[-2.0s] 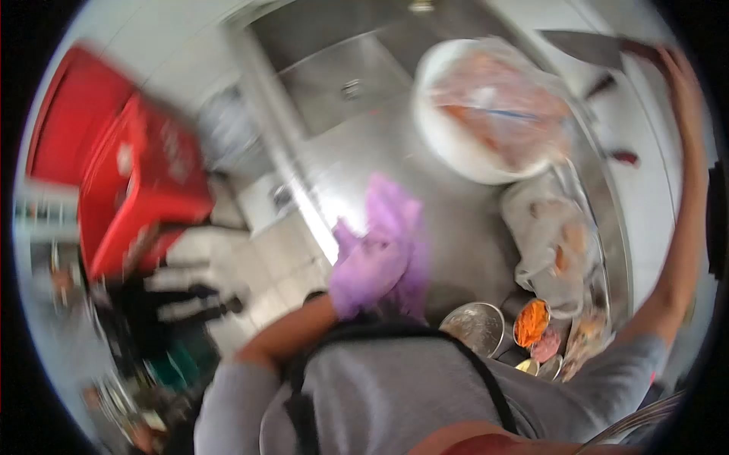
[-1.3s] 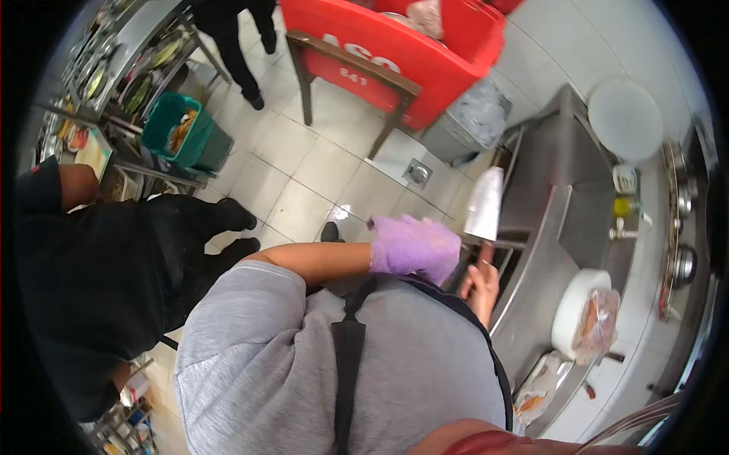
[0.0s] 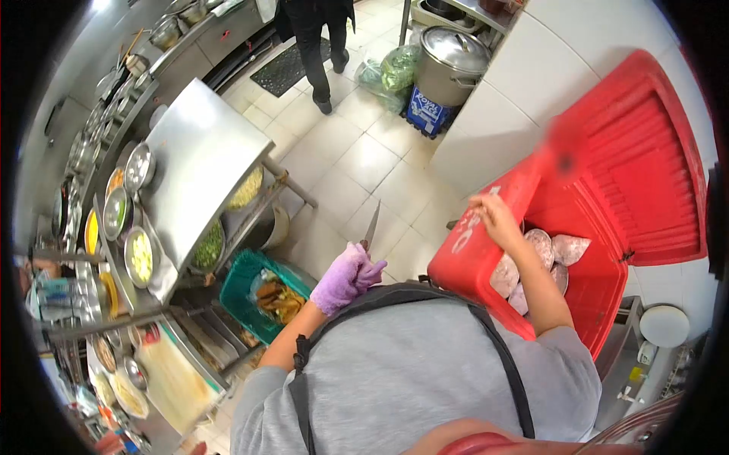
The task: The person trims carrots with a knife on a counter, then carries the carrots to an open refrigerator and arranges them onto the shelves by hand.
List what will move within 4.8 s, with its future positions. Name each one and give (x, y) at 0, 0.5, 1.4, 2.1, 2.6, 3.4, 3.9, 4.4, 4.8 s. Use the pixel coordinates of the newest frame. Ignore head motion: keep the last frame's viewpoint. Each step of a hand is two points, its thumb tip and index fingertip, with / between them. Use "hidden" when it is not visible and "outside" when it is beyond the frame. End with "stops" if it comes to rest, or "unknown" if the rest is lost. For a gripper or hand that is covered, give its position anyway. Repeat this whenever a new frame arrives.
large kitchen knife with brown handle: (371, 229) (358, 56) outside outside outside outside stops
purple cloth: (347, 279) (325, 83) outside outside outside outside stops
left hand: (365, 251)/(362, 268) (343, 55)/(343, 63) outside outside outside outside outside outside outside
right hand: (479, 208)/(477, 203) (441, 122)/(438, 119) outside outside outside outside outside outside outside

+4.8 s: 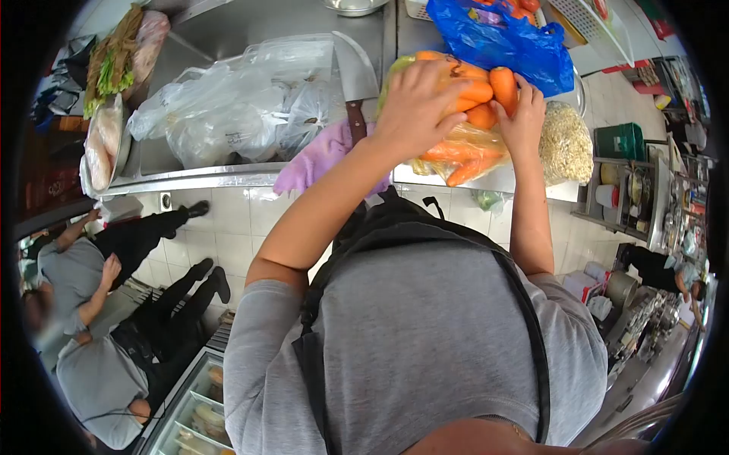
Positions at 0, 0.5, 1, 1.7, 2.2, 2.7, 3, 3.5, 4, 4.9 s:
large kitchen knife with brown handle: (357, 84) (357, 84) (354, 84) (353, 75) (335, 95) (415, 64) (413, 58) (377, 42) (377, 48) (468, 114)
yellow plastic bag of carrots: (444, 119) (446, 118) (446, 118) (446, 118) (446, 118) (449, 118) (456, 118) (449, 115) (449, 116) (471, 114)
tapered carrot: (503, 90) (568, 123) (609, 144) (549, 141) stops
slender carrot: hidden hidden hidden hidden (548, 119) (533, 124) stops
thick carrot: hidden hidden hidden hidden hidden (471, 123) (471, 123) (449, 125) (573, 139) (571, 151)
left hand: (456, 111)/(451, 89) (361, 113)/(350, 101) (362, 135)/(350, 117) (355, 127)/(340, 112) (364, 163)/(349, 152) (428, 121)/(417, 110) (429, 119)/(413, 107) (402, 113)/(390, 97) (394, 113)/(387, 104) (425, 158)/(407, 135)
right hand: (499, 100)/(513, 75) (547, 121)/(570, 110) (593, 135)/(619, 131) (467, 105)/(460, 77) (536, 141)/(554, 124) (481, 139)/(482, 114) (439, 170)/(434, 154) (446, 140)/(444, 117) (542, 158)/(547, 117) (546, 140)/(541, 104)

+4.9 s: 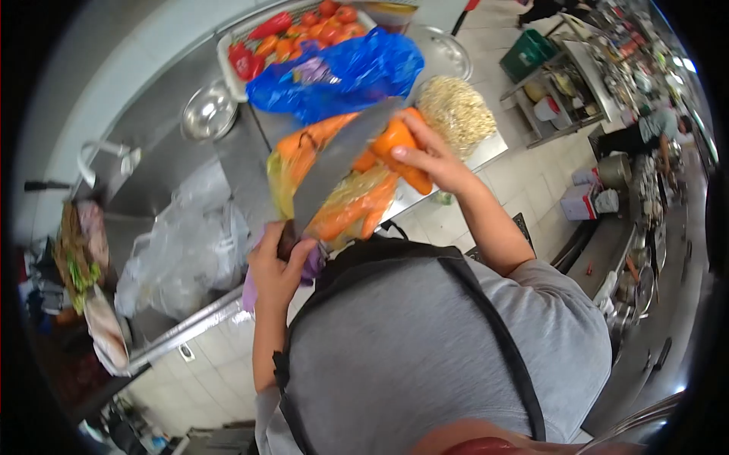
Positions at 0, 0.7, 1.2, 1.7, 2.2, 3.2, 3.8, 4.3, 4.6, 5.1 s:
large kitchen knife with brown handle: (333, 171) (366, 199) (346, 199) (297, 143) (259, 142) (224, 159) (273, 142) (264, 175) (268, 155) (250, 194)
yellow plastic bag of carrots: (334, 182) (334, 182) (334, 182) (334, 182) (334, 182) (334, 182) (291, 194) (295, 194) (288, 196) (297, 202)
thick carrot: (402, 155) (396, 183) (386, 196) (399, 132) (393, 127) (380, 137) stops
medium carrot: hidden hidden hidden hidden hidden hidden hidden (307, 225) (309, 203) (371, 160)
left hand: (311, 238)/(290, 229) (341, 257)/(313, 249) (333, 253)/(308, 251) (315, 196)/(289, 200) (271, 189)/(261, 182) (250, 211)/(243, 214) (289, 208)/(280, 205) (291, 236)/(274, 236) (301, 219)/(282, 224) (274, 245)/(260, 251)
right hand: (393, 153)/(376, 119) (400, 183)/(385, 148) (387, 179)/(378, 178) (402, 160)/(412, 114) (391, 158)/(410, 111) (395, 142)/(396, 108) (340, 206)/(319, 205) (333, 211)/(316, 202) (336, 195)/(316, 181) (365, 166)/(361, 139)

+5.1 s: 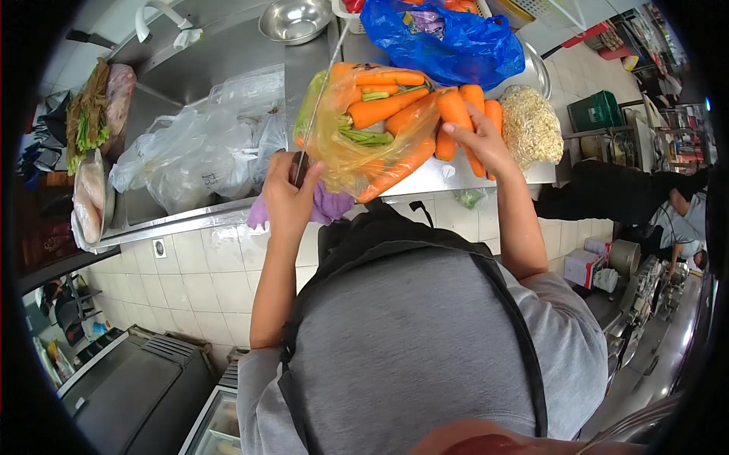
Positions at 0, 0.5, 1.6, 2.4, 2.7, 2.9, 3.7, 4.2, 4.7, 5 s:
large kitchen knife with brown handle: (320, 102) (344, 112) (375, 116) (314, 90) (301, 80) (276, 86) (272, 98) (392, 140) (400, 151) (397, 153)
yellow plastic bag of carrots: (367, 131) (373, 131) (363, 129) (362, 130) (356, 134) (357, 136) (352, 128) stops
medium carrot: (459, 125) (482, 104) (457, 111) stops
large carrot with green stalks: hidden hidden (373, 116) (391, 101) (369, 118) (381, 112) (511, 59) (412, 157) (414, 176) (420, 173)
left hand: (322, 164)/(302, 164) (335, 180)/(317, 178) (371, 178)/(365, 177) (355, 142)/(326, 126) (336, 130)/(311, 129) (328, 134)/(310, 136) (298, 146)/(290, 155) (353, 190)/(324, 180) (362, 200)/(334, 196) (359, 196)/(337, 191)
right hand: (446, 129)/(449, 104) (458, 135)/(473, 98) (417, 128)/(395, 113) (399, 113)/(383, 80) (390, 125)/(371, 100) (407, 121)/(385, 96) (553, 62)/(517, 16) (418, 140)/(414, 113) (430, 149)/(424, 114) (424, 143)/(424, 123)

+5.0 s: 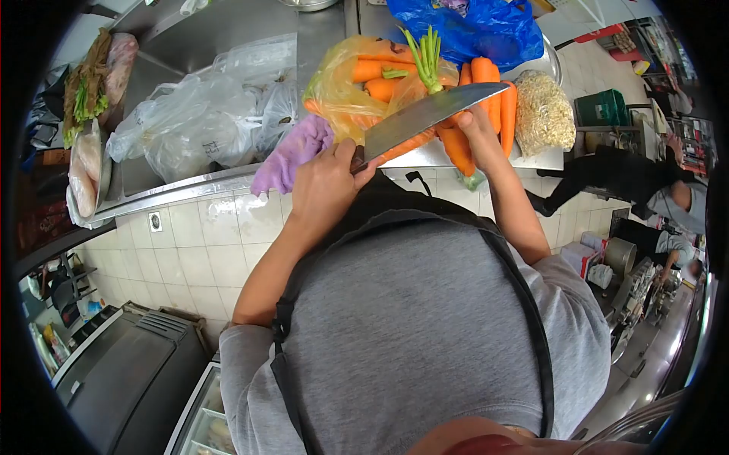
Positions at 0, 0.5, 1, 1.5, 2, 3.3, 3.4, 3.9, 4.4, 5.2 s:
large kitchen knife with brown handle: (418, 121) (419, 119) (398, 92) (379, 87) (375, 56) (334, 56) (338, 58) (413, 104) (429, 114) (399, 102)
yellow plastic bag of carrots: (367, 91) (367, 91) (367, 91) (367, 91) (376, 102) (378, 98) (380, 99) (373, 94) stops
large carrot with green stalks: (453, 136) (456, 136) (528, 94) (506, 96) (509, 133) stops
large carrot with thin stems: hidden hidden (383, 84) (383, 84) (384, 90) (521, 59) (480, 85) (464, 127) (467, 133) (501, 75)
left hand: (376, 162)/(352, 156) (378, 158)/(356, 155) (363, 137)/(340, 137) (356, 140)/(333, 145) (350, 111)/(338, 104) (343, 113)/(324, 106) (344, 121)/(324, 116) (374, 157)/(348, 150) (384, 160)/(361, 153) (368, 151)/(351, 142)
right hand: (448, 113)/(444, 94) (444, 107)/(440, 103) (527, 64)/(531, 53) (493, 89)/(515, 63) (404, 113)/(390, 104) (545, 36)/(522, 15) (473, 53)/(463, 48) (432, 108)/(432, 81) (450, 101)/(445, 95) (481, 76)/(498, 51)

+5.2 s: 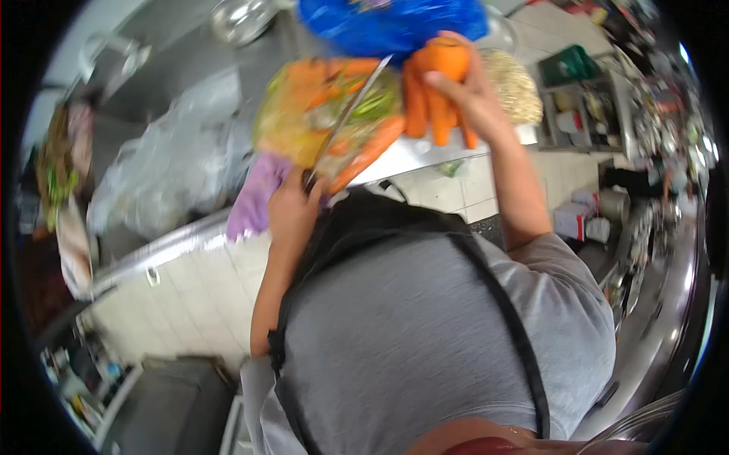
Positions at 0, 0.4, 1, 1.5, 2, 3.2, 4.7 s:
large kitchen knife with brown handle: (345, 121) (342, 101) (359, 113) (350, 104) (337, 88) (265, 105) (219, 97)
yellow plastic bag of carrots: (328, 116) (328, 116) (328, 116) (328, 116) (315, 116) (313, 118) (316, 122)
large carrot with thin stems: (447, 66) (465, 92) stops
left hand: (324, 179)/(307, 173) (335, 157)/(320, 159) (340, 157)/(331, 135) (322, 160)/(314, 146) (324, 161)/(314, 161) (290, 155)/(277, 148) (259, 144)/(253, 143)
right hand: (420, 77)/(436, 43) (400, 82)/(413, 49) (397, 132)/(395, 102) (406, 140)/(391, 102) (356, 148)/(341, 129) (309, 154)/(309, 139) (327, 122)/(327, 82)

